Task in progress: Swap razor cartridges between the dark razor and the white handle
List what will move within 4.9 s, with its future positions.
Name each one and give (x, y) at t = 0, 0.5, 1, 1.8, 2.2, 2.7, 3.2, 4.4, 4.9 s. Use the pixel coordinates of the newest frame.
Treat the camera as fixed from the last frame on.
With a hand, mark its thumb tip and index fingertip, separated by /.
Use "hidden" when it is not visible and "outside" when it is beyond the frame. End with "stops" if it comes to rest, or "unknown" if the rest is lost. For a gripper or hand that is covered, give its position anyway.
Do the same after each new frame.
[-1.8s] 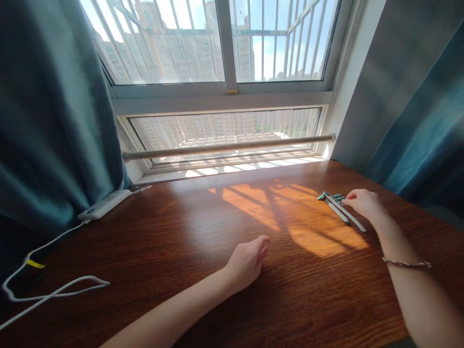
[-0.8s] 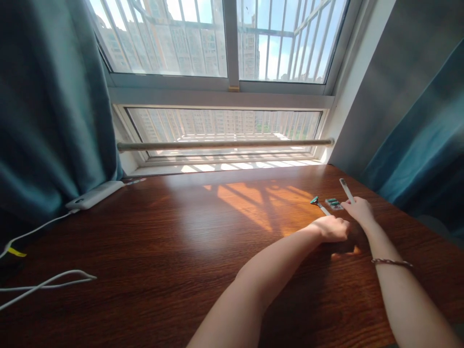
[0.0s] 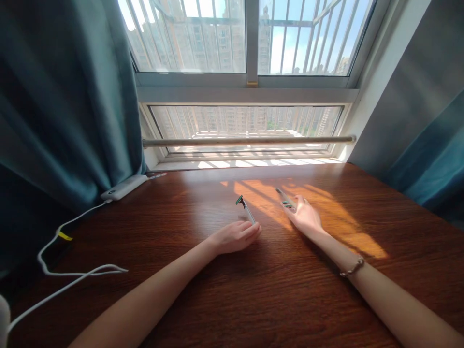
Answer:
black and grey razor handle: (249, 214) (251, 217) (249, 218) (249, 219) (250, 220) (250, 220) (252, 220) (270, 209) (251, 221)
white toothbrush: (286, 200) (266, 202) (261, 200) (257, 210) (257, 211) stops
clear cartridge case with green cartridge: (289, 205) (266, 206) (267, 206) (267, 206) (267, 206) (269, 206) (258, 202) stops
green and black razor cartridge: (239, 199) (245, 202) (242, 203) (242, 206) (243, 206) (243, 206) (246, 202) (269, 188) (244, 199)
left hand: (253, 234)/(260, 229) (255, 241)/(259, 237) (254, 240)/(260, 234) (255, 240)/(257, 236) (255, 241)/(260, 234) (254, 241)/(260, 235) (253, 245)/(262, 239) (261, 256)/(268, 241) (251, 217)/(257, 212)
right hand: (288, 206)/(297, 199) (266, 210)/(277, 203) (271, 206)/(270, 206) (265, 218)/(269, 218) (265, 222)/(267, 220) (270, 211)/(277, 198) (257, 219)/(259, 215) (269, 209)/(269, 208) (252, 223)/(248, 217)

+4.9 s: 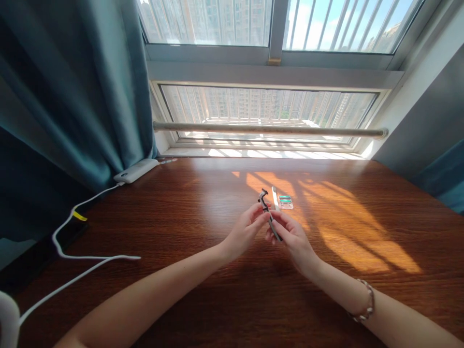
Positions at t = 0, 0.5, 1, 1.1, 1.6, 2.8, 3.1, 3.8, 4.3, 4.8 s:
black and grey razor handle: (270, 219) (256, 223) (261, 228) (261, 228) (261, 229) (261, 228) (253, 223) stops
white toothbrush: (276, 202) (276, 202) (276, 202) (276, 202) (276, 202) (276, 202) (276, 202) (276, 202) (277, 207) (297, 227)
green and black razor cartridge: (262, 194) (267, 196) (280, 212) (280, 213) (280, 213) (281, 211) (271, 214) (269, 232) stops
left hand: (271, 215)/(276, 209) (267, 210)/(264, 225) (269, 211)/(264, 236) (269, 211)/(265, 236) (271, 214)/(265, 236) (267, 211)/(264, 235) (265, 205)/(262, 221) (260, 201)/(260, 214) (264, 205)/(263, 220) (260, 224)/(263, 226)
right hand: (272, 221)/(265, 214) (280, 216)/(278, 215) (283, 224)/(275, 206) (284, 224)/(275, 206) (283, 226)/(274, 205) (285, 222)/(276, 204) (270, 226)/(269, 212) (273, 228)/(273, 222) (284, 218)/(280, 215) (300, 224)/(294, 221)

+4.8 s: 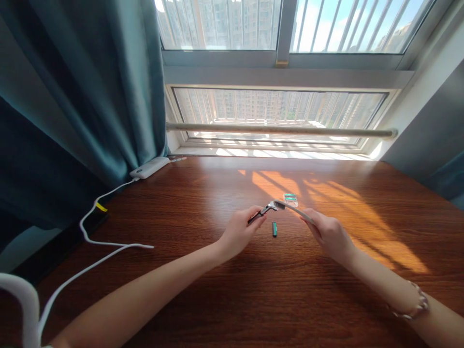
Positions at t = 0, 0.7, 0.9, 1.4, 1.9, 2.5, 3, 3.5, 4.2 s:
black and grey razor handle: (257, 216) (258, 233) stops
white toothbrush: (302, 215) (297, 225) (297, 223) (299, 224) (296, 236) (297, 230) (296, 225) (294, 231) (294, 234)
left hand: (266, 218)/(269, 220) (258, 237)/(266, 231) stops
right hand: (305, 219)/(299, 217) (308, 236)/(307, 240) (308, 235)/(311, 241) (308, 237)/(307, 239) (307, 243)/(304, 243) (306, 240)/(303, 244) (305, 237)/(306, 246) (304, 240)/(304, 249) (305, 243)/(302, 248)

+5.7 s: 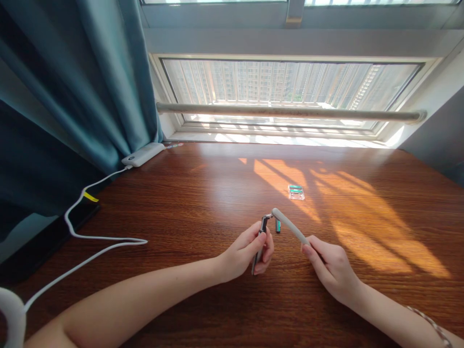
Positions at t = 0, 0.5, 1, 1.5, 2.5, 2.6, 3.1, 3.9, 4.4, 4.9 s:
black and grey razor handle: (259, 244) (259, 244) (259, 243) (259, 241) (260, 242) (260, 242) (255, 240) (250, 235) (246, 238) (245, 242)
left hand: (266, 234)/(267, 245) (265, 231)/(267, 242) (262, 226)/(267, 239) (262, 226)/(271, 236) (268, 231)/(267, 235) (267, 230)/(267, 235) (261, 225)/(270, 236) (257, 221)/(265, 232) (260, 225)/(262, 242) (259, 227)/(262, 248)
right hand: (305, 250)/(307, 260) (304, 247)/(307, 258) (305, 244)/(309, 256) (306, 243)/(301, 243) (306, 248)/(301, 244) (305, 248)/(300, 243) (307, 244)/(301, 240) (303, 247)/(298, 243) (307, 246)/(300, 241) (306, 245)/(299, 239)

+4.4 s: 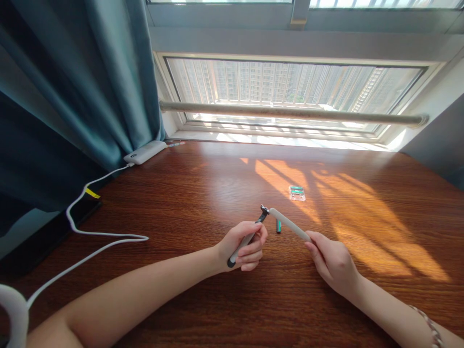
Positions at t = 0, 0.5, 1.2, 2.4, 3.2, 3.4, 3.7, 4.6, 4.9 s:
black and grey razor handle: (247, 238) (246, 241) (248, 245) (250, 242) (250, 238) (250, 234) (249, 222) (250, 215) (246, 218)
left hand: (261, 225)/(263, 242) (260, 227)/(263, 248) (261, 231)/(264, 250) (265, 241)/(264, 245) (265, 239)/(265, 240) (265, 228)/(267, 234) (260, 212)/(261, 216) (256, 215)/(248, 219) (254, 215)/(245, 217)
right hand: (308, 247)/(301, 241) (307, 246)/(300, 240) (311, 245)/(300, 241) (312, 247)/(300, 242) (310, 244)/(300, 240) (310, 240)/(301, 236) (310, 236)/(303, 237) (307, 241)/(305, 240) (306, 241)/(304, 240)

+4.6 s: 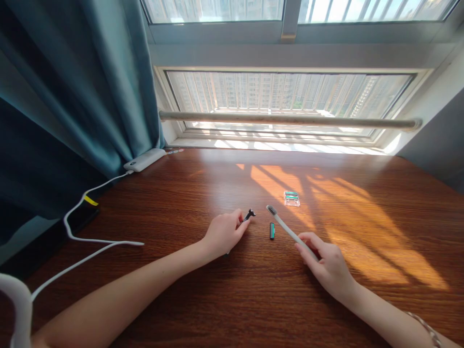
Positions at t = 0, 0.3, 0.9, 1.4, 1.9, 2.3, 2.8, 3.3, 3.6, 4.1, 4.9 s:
white toothbrush: (294, 236) (293, 237) (291, 227) (236, 210) (246, 246) (249, 251) (251, 249) (252, 245) (262, 224) stops
green and black razor cartridge: (272, 231) (272, 231) (272, 231) (272, 230) (274, 232) (275, 237) (273, 238) (282, 223) (287, 219) stops
left hand: (249, 221)/(242, 225) (247, 221)/(240, 223) (259, 212)/(249, 205) (247, 190)/(246, 205) (272, 232)/(267, 241) (276, 237)/(273, 249) (279, 248)/(271, 256) (270, 224)/(280, 239) (270, 223)/(277, 231) (268, 223)/(274, 225) (269, 225)/(272, 229)
right hand: (299, 247)/(298, 246) (298, 248)/(297, 246) (295, 238)/(295, 246) (269, 238)/(270, 227) (270, 242)/(274, 226) (274, 251)/(275, 228) (273, 254)/(273, 232) (281, 238)/(281, 217) (288, 229)/(286, 207) (290, 227)/(288, 208) (290, 225)/(286, 209)

